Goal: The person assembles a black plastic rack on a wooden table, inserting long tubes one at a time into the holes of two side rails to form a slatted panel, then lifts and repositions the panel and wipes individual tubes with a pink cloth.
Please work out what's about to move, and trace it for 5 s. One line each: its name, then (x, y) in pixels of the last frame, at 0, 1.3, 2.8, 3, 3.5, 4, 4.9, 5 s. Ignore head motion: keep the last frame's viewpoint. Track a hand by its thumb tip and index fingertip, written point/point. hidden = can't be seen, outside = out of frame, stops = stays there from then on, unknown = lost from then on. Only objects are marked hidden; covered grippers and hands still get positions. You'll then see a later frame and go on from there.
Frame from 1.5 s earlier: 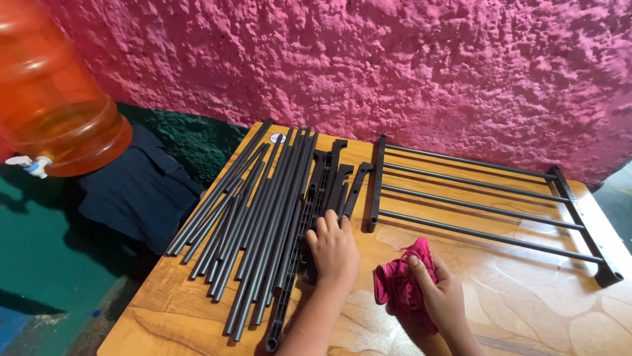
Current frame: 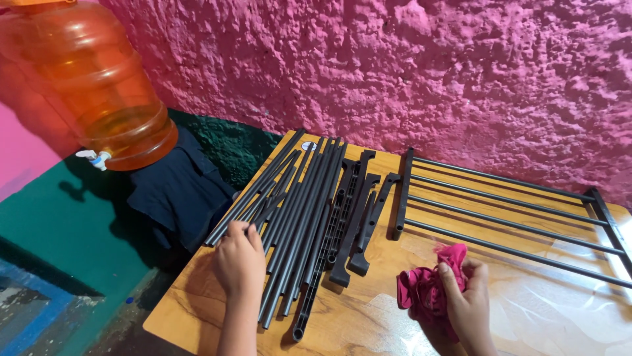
pink cloth: (429, 288) (480, 277) (450, 270) (442, 269) (448, 270) (450, 269) (454, 276) (457, 279)
short black tube: (263, 208) (481, 252) (432, 253) (421, 255) (433, 260) (434, 258) (446, 244) (452, 244)
left hand: (253, 227)/(248, 233) (439, 262)/(435, 268) (434, 255)/(438, 250) (434, 253)/(426, 255) (424, 243)/(426, 241) (432, 247)/(432, 241) (448, 269)/(445, 257) (455, 278)/(451, 262)
right hand: (447, 266)/(452, 265) (524, 267)/(503, 250) (428, 279)/(438, 274) (425, 281)/(436, 272) (423, 279)/(436, 275) (427, 280)/(438, 272) (471, 265)/(443, 267) (479, 267)/(446, 267)

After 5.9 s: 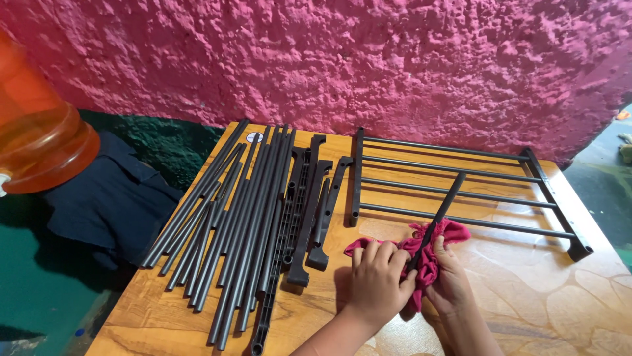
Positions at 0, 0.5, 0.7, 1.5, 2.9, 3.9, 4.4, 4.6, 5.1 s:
pink cloth: (423, 253) (419, 259) (421, 257) (430, 262) (449, 258) (448, 266) (437, 259) (434, 258) (422, 253)
short black tube: (436, 222) (442, 237) (443, 252) (458, 272) (456, 271) (427, 247) (449, 256) (448, 255) (452, 244)
left hand: (416, 274)/(406, 261) (410, 284)/(401, 270) (413, 287)/(404, 276) (433, 289)/(431, 306) (432, 280)/(424, 297) (378, 240)/(381, 258) (415, 265)/(408, 281) (416, 267)/(409, 281) (424, 270)/(410, 270)
right hand: (445, 238)/(429, 235) (443, 238)/(429, 239) (460, 233)/(443, 236) (483, 233)/(474, 239) (504, 236)/(495, 241) (478, 234)/(469, 245) (482, 232)/(468, 240) (472, 232)/(462, 239) (444, 238)/(439, 237)

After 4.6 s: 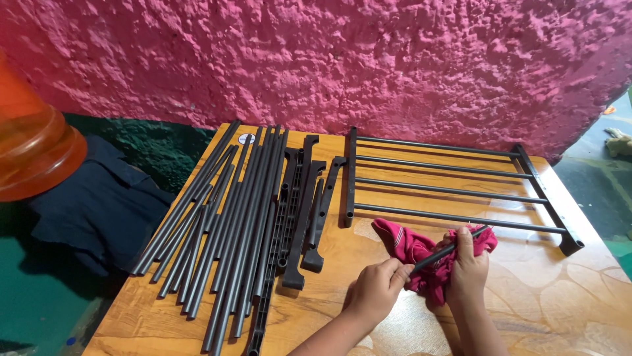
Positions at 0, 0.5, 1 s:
pink cloth: (429, 257) (416, 252) (408, 245)
short black tube: (442, 253) (446, 243) (436, 223)
left hand: (410, 267)/(404, 281) (418, 269)/(405, 270) (399, 282)/(397, 271)
right hand: (465, 230)/(455, 237) (438, 237)/(433, 235) (406, 251)/(413, 243)

